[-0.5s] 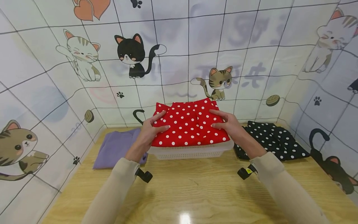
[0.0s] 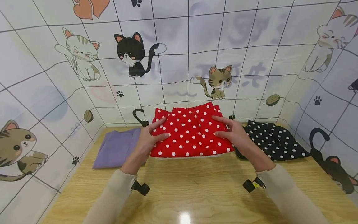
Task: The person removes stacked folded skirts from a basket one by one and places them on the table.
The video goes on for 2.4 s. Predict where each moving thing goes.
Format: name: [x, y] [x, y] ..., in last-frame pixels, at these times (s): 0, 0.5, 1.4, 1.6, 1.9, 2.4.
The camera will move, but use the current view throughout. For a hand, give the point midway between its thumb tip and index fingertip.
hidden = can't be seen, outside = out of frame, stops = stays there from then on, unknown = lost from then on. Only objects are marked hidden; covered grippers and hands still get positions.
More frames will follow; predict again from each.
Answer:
red polka-dot skirt: [190, 132] [191, 144] [196, 170] [199, 178] [200, 184] hidden
left hand: [169, 125] [167, 137] [172, 161] [175, 168] [176, 171] unknown
right hand: [216, 125] [220, 136] [224, 155] [226, 159] [228, 165] unknown

